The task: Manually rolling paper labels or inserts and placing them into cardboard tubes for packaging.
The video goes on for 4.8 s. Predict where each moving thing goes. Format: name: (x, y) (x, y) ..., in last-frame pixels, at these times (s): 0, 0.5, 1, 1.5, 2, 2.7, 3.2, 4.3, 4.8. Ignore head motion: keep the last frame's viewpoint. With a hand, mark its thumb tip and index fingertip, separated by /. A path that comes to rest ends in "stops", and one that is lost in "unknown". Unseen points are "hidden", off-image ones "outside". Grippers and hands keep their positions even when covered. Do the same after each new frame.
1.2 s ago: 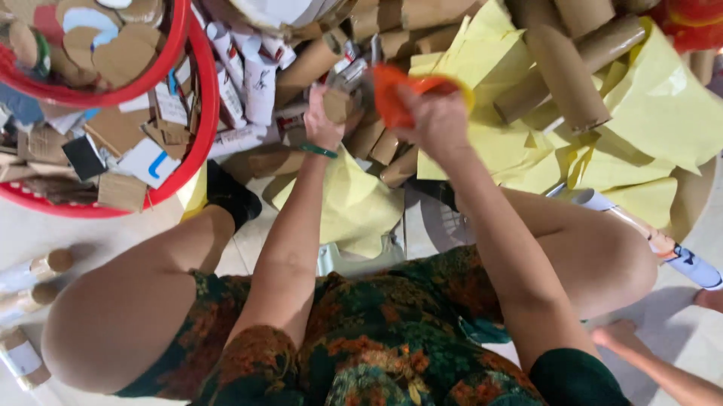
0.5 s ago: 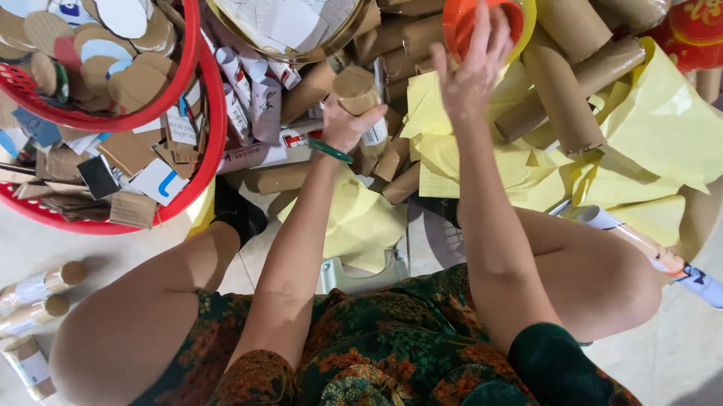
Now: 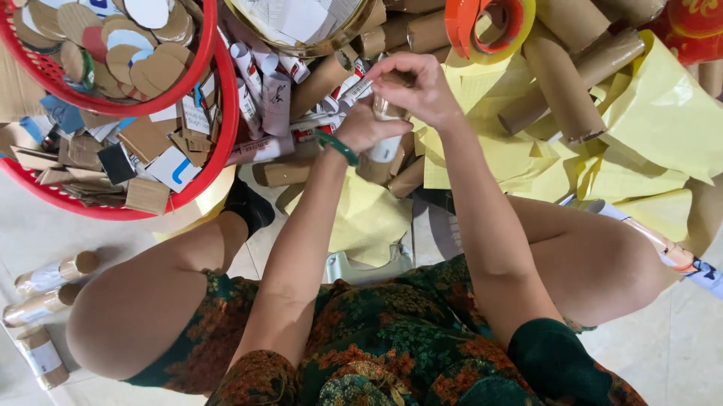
capped cardboard tube with white label: (386, 126) (387, 101) (432, 22) (83, 376) stops
small red basket of cardboard discs: (111, 41) (111, 41) (111, 41) (111, 41) (132, 55) (205, 75) (321, 140) (332, 186) (332, 186)
rolled white printed paper: (262, 148) (262, 148) (262, 148) (262, 148) (299, 139) (339, 128) (416, 116) (391, 114) (399, 120)
small white barcode label: hidden hidden hidden hidden hidden (339, 128) hidden (377, 110) (388, 109)
left hand: (405, 127)/(405, 115) (396, 127)/(378, 87) (345, 73)/(341, 66) (222, 63)/(238, 53) (201, 84)/(227, 67) (250, 133)/(244, 133) (317, 207)/(317, 202) (333, 164)/(316, 125) (334, 150)/(316, 125)
right hand: (378, 90)/(374, 77) (383, 91)/(386, 67) (460, 19)/(471, 4) (360, 111)/(356, 110) (321, 141)/(312, 140) (378, 124)/(373, 119) (418, 107)/(420, 101) (411, 116)/(413, 111) (424, 116)/(427, 112)

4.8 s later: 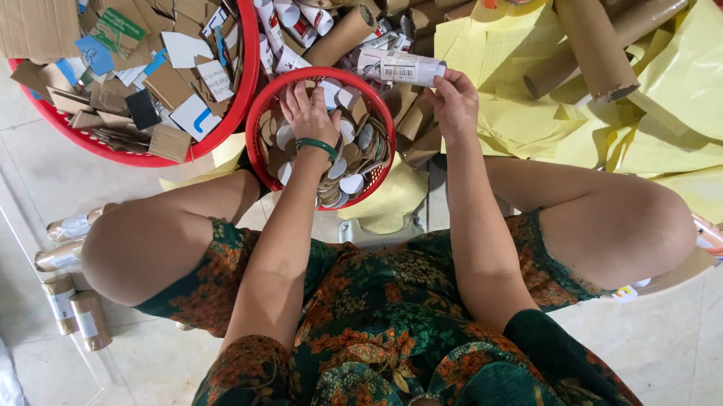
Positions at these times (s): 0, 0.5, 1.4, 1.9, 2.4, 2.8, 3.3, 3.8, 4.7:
rolled white printed paper: (401, 68) (403, 59) (379, 75) (373, 107) (342, 53) (367, 44) (296, 32) (305, 35) (309, 54)
small white barcode label: (399, 69) (404, 58) (374, 64) (373, 80) (327, 45) (368, 41) (383, 74) (349, 137) (351, 141)
left hand: (340, 113)/(321, 84) (355, 68)/(344, 57) (396, 86)/(389, 60) (380, 138)/(382, 105) (360, 55)/(342, 28) (372, 69)/(340, 0) (327, 53)/(316, 36) (315, 24)/(319, 19) (326, 37)/(332, 43)
right hand: (438, 77)/(442, 73) (455, 61)/(458, 57) (398, 84)/(401, 76) (507, 24)/(506, 24) (374, 23)/outside (379, 52)/(387, 42) (396, 65)/(399, 63) (368, 78)/(355, 75) (379, 97)/(377, 97)

